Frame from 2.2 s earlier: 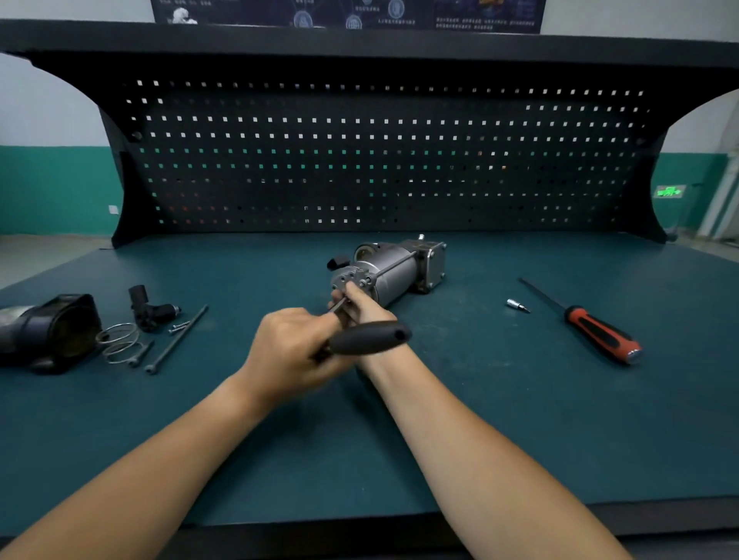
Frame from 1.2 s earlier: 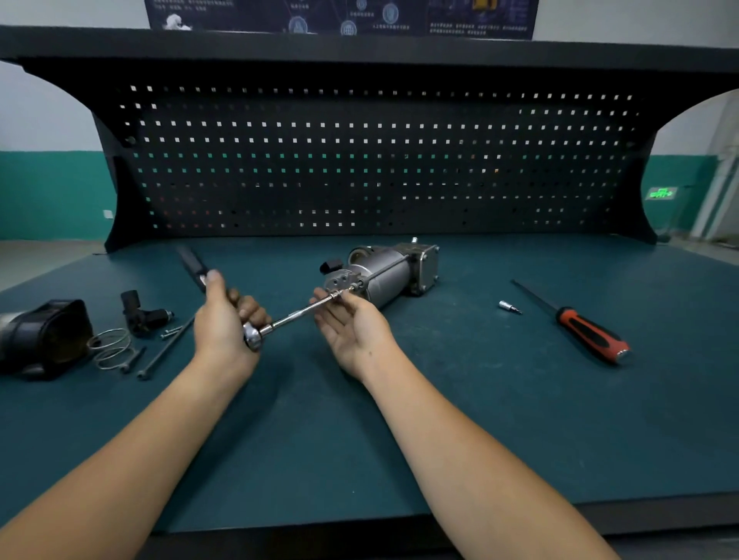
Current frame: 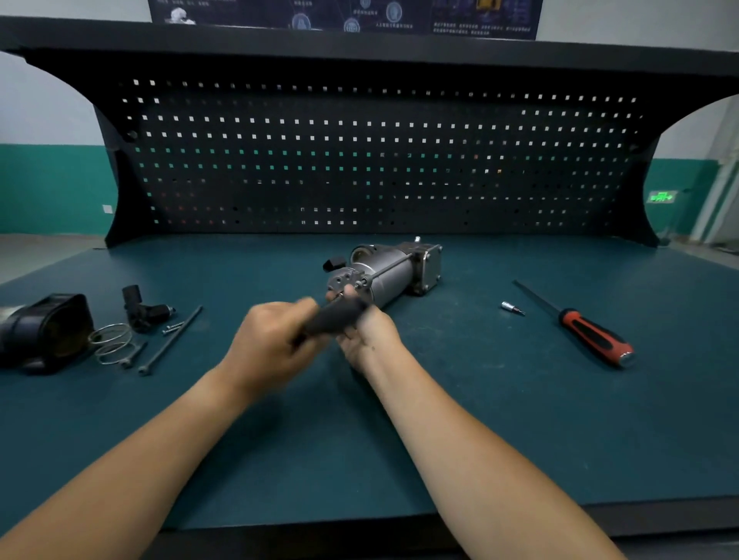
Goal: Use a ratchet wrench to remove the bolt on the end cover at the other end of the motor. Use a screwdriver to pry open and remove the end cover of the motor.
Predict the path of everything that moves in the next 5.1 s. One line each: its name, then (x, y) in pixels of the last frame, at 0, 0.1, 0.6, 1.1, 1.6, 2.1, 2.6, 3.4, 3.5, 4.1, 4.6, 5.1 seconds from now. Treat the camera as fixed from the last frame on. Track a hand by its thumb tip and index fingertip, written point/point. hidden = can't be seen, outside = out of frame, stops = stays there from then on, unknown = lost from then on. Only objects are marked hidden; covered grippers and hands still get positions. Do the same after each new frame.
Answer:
ratchet wrench with black handle and extension: (304, 336) (314, 339) (218, 288) (209, 294) (303, 344) (88, 260) outside (77, 315) (123, 324) (224, 349) stops
long thin steel bolt: (385, 270) (384, 270) (383, 271) (384, 271) (379, 272) (358, 285) (264, 324) (168, 338) stops
red and black screwdriver: (570, 318) (570, 318) (570, 318) (570, 318) (570, 318) (570, 318) (570, 318) (570, 318) (570, 318) (571, 319) (598, 305) (584, 271)
silver cylindrical motor with gearbox: (390, 271) (390, 271) (390, 271) (390, 271) (390, 271) (390, 271) (390, 271) (390, 271) (390, 271) (390, 271) (392, 277) (399, 328)
round gray motor end cover: (346, 284) (346, 284) (346, 284) (346, 284) (346, 284) (346, 284) (346, 284) (346, 284) (346, 284) (346, 284) (348, 297) (301, 332)
left hand: (325, 308)/(306, 322) (334, 320)/(317, 329) (237, 272)/(238, 302) (229, 276)/(226, 300) (327, 318)/(310, 327) (128, 238)/(136, 271) (16, 276)/(23, 301) (79, 264)/(95, 286) (152, 276)/(149, 293) (288, 278)/(257, 274) (365, 275)/(327, 271) (320, 323)/(306, 279)
right hand: (335, 289)/(329, 291) (334, 289)/(328, 292) (336, 289)/(334, 289) (337, 289)/(333, 287) (342, 278)/(329, 285) (310, 297)/(309, 302) (219, 357)/(223, 372) (180, 365)/(194, 370) (240, 364)/(244, 368) (564, 335)/(594, 340) (599, 314)/(605, 341) (591, 293)/(588, 281)

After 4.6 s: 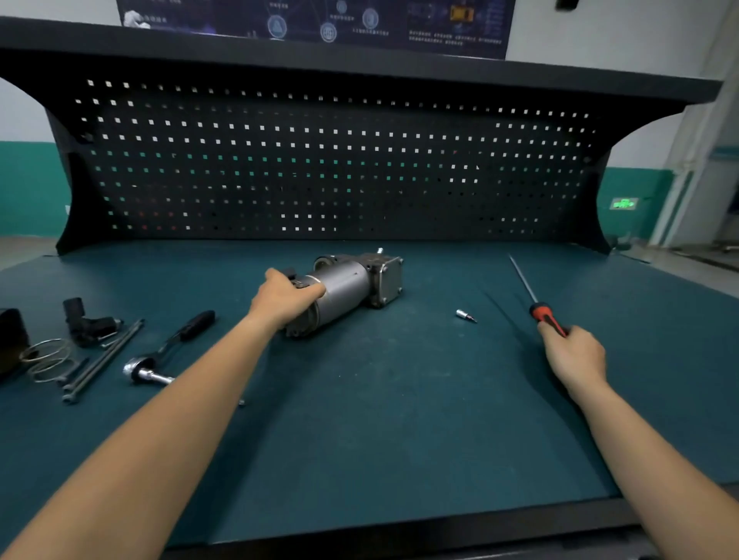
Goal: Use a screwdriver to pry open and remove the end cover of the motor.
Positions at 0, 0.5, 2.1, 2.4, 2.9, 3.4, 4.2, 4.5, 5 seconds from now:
red and black screwdriver: (542, 313) (520, 283) (201, 244) (68, 204) (128, 152) (150, 155) (168, 157) (207, 169) (192, 159)
silver cylindrical motor with gearbox: (348, 286) (349, 339) (310, 350) (341, 340) (345, 339) stops
round gray motor end cover: (300, 308) (247, 345) stops
left hand: (319, 285)/(284, 281) (268, 335)/(259, 290) (221, 252)/(207, 275) (68, 146)/(143, 198) (121, 129)/(146, 130) (144, 71)/(147, 125) (136, 81)/(176, 137) (177, 106)/(211, 150) (162, 75)/(196, 107)
right hand: (542, 322)/(548, 347) (527, 303)/(525, 292) (266, 197)/(297, 128) (263, 348)/(290, 285) (253, 363)/(284, 308) (252, 372)/(285, 313) stops

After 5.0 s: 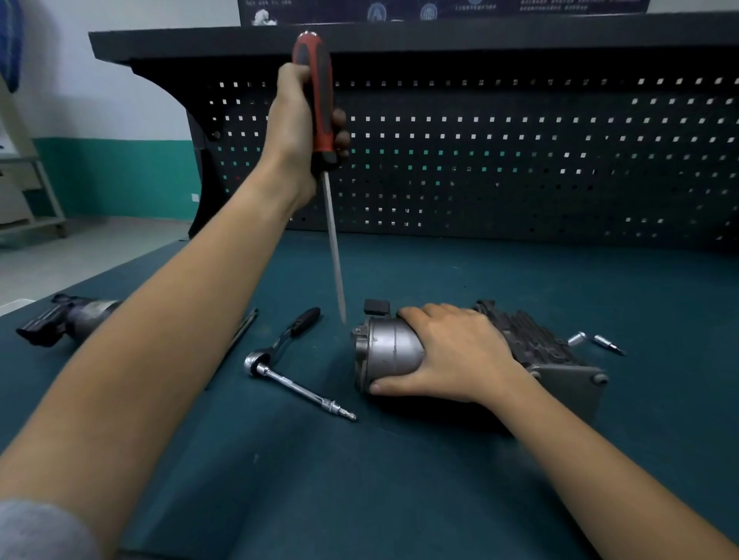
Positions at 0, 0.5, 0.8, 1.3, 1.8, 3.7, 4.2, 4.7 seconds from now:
red and black screwdriver: (324, 156) (320, 152) (323, 149) (340, 160) (384, 151) hidden hidden (340, 296)
left hand: (302, 67)/(333, 99) (276, 35)/(325, 94) (277, 30)/(327, 89) (314, 65)/(349, 114) (391, 43)/(401, 98) unknown
right hand: (367, 388)/(396, 322) (367, 388)/(396, 322) (368, 388)/(395, 320) (373, 402)/(396, 324) (374, 396)/(403, 328) unknown

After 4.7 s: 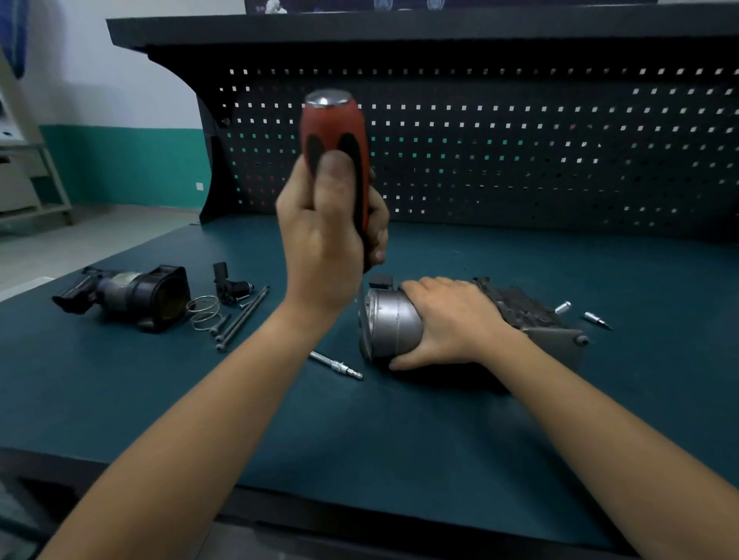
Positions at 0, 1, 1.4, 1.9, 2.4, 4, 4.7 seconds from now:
red and black screwdriver: (356, 248) (339, 194) (400, 194) (376, 191) (425, 208) outside (651, 337)
left hand: (364, 124)/(366, 168) (303, 74)/(332, 125) (425, 91)/(417, 139) (384, 94)/(389, 135) (465, 129)/(448, 172) outside (527, 368)/(529, 321)
right hand: (385, 363)/(404, 299) (384, 364)/(403, 299) (386, 362)/(404, 302) (384, 360)/(400, 297) (385, 359)/(400, 295) outside (662, 360)/(691, 366)

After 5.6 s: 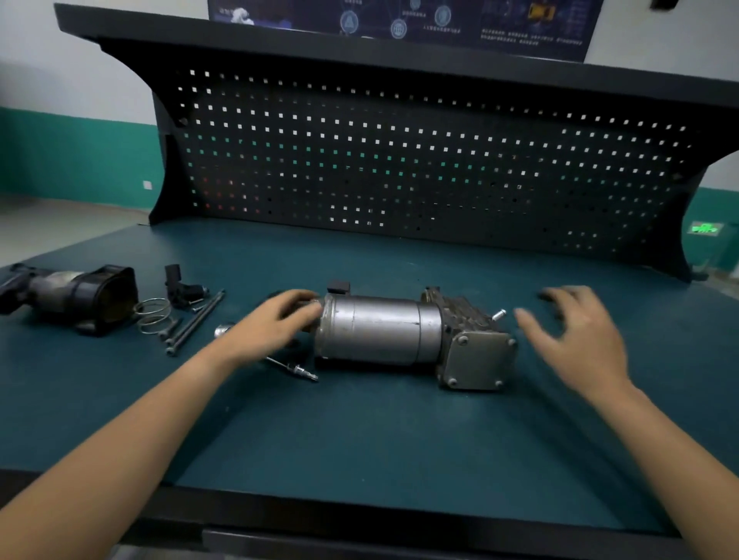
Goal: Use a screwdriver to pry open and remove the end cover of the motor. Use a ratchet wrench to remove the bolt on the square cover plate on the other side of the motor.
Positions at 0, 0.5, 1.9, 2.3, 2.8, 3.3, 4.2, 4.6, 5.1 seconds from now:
ratchet wrench with black handle and extension: (225, 330) (225, 330) (225, 330) (225, 330) (225, 330) (225, 330) (264, 325) (219, 270) (298, 293)
silver cylindrical motor with gearbox: (419, 334) (410, 330) (424, 327) (418, 328) (411, 329) (406, 321) (416, 326) (407, 314) (406, 311)
round gray motor end cover: (318, 328) (317, 324) (117, 329) (124, 348) (109, 347) stops
left hand: (317, 306)/(321, 299) (327, 338)/(332, 288) (151, 329)/(119, 302) (159, 360)/(127, 320) (219, 366)/(208, 332) (223, 366)/(223, 334) (266, 323)/(251, 324) (224, 274)/(228, 284) (308, 243)/(304, 308)
right hand: (516, 313)/(540, 297) (338, 363)/(353, 302) (340, 353)/(352, 293) (351, 307)/(350, 298) (374, 320)/(367, 306) (420, 332)/(403, 325) (412, 357)/(415, 280) (402, 341)/(411, 265) (390, 323)/(358, 362)

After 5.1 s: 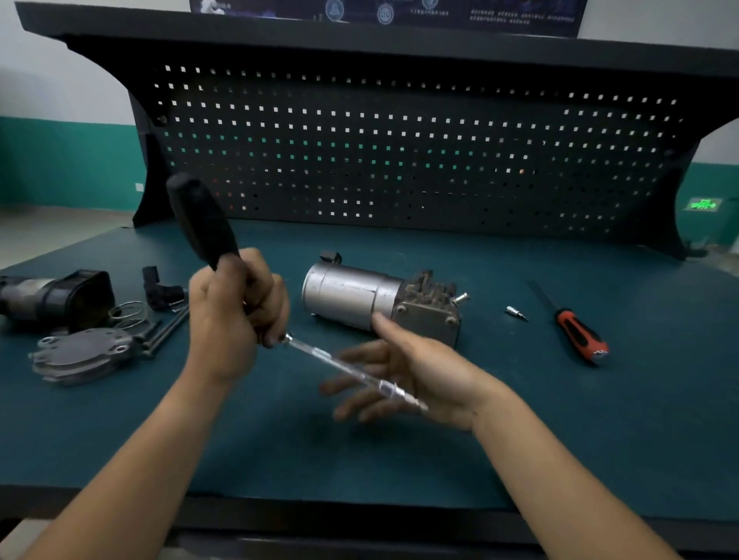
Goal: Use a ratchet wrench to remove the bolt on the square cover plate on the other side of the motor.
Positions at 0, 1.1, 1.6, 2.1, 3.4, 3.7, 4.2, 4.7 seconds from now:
ratchet wrench with black handle and extension: (246, 291) (294, 382) (318, 403) (327, 398) (419, 359) (393, 392) (320, 361) (348, 364)
left hand: (253, 238)/(259, 306) (259, 309)/(245, 312) (273, 323)/(318, 366) (278, 316)/(316, 366) (487, 337)/(451, 371) (477, 367)/(429, 377) (320, 265)/(342, 318) (362, 276)/(360, 300)
right hand: (361, 316)/(331, 358) (378, 326)/(365, 336) (383, 327)/(368, 334) (388, 322)/(374, 339) (396, 329)/(403, 278) (394, 333)/(402, 285) stops

